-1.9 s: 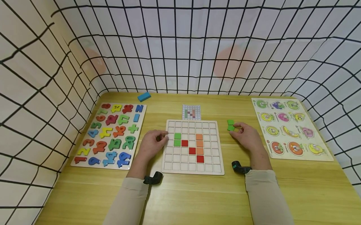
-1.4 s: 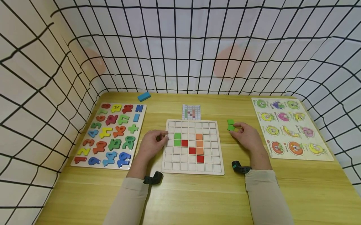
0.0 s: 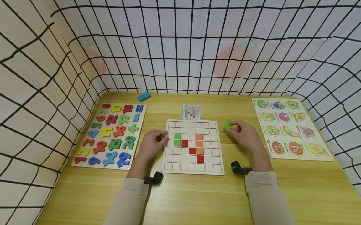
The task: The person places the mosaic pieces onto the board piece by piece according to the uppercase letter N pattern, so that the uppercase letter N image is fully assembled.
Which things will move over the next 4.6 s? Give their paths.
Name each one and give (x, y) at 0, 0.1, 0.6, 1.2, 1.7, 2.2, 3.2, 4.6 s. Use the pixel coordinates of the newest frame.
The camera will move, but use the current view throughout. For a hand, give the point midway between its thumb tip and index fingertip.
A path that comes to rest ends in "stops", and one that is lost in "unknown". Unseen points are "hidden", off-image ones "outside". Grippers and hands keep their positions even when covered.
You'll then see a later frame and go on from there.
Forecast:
green square mosaic tile: (227, 127) (225, 127) (217, 127) (205, 133) (195, 140) (187, 146) (177, 150) (177, 150)
right hand: (230, 127) (228, 128) (221, 129) (208, 135) (198, 142) (189, 147) (180, 151) (193, 140)

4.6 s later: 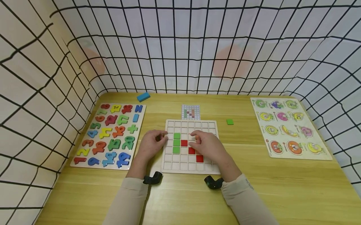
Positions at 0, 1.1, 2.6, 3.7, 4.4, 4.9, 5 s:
green square mosaic tile: (230, 122) (230, 122) (230, 122) (230, 122) (230, 123) (224, 126) (223, 127)
right hand: (192, 140) (226, 121) (231, 122) (232, 122) (232, 124) (227, 127) (225, 128)

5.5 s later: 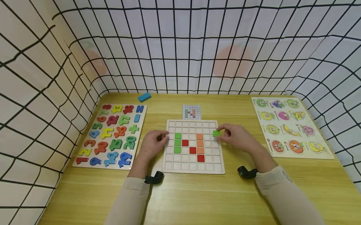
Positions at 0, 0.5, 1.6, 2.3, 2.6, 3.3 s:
green square mosaic tile: (217, 134) (207, 143) (186, 156) (178, 157) stops
right hand: (219, 135) (210, 145) (189, 158) (180, 159) (179, 158) (181, 156)

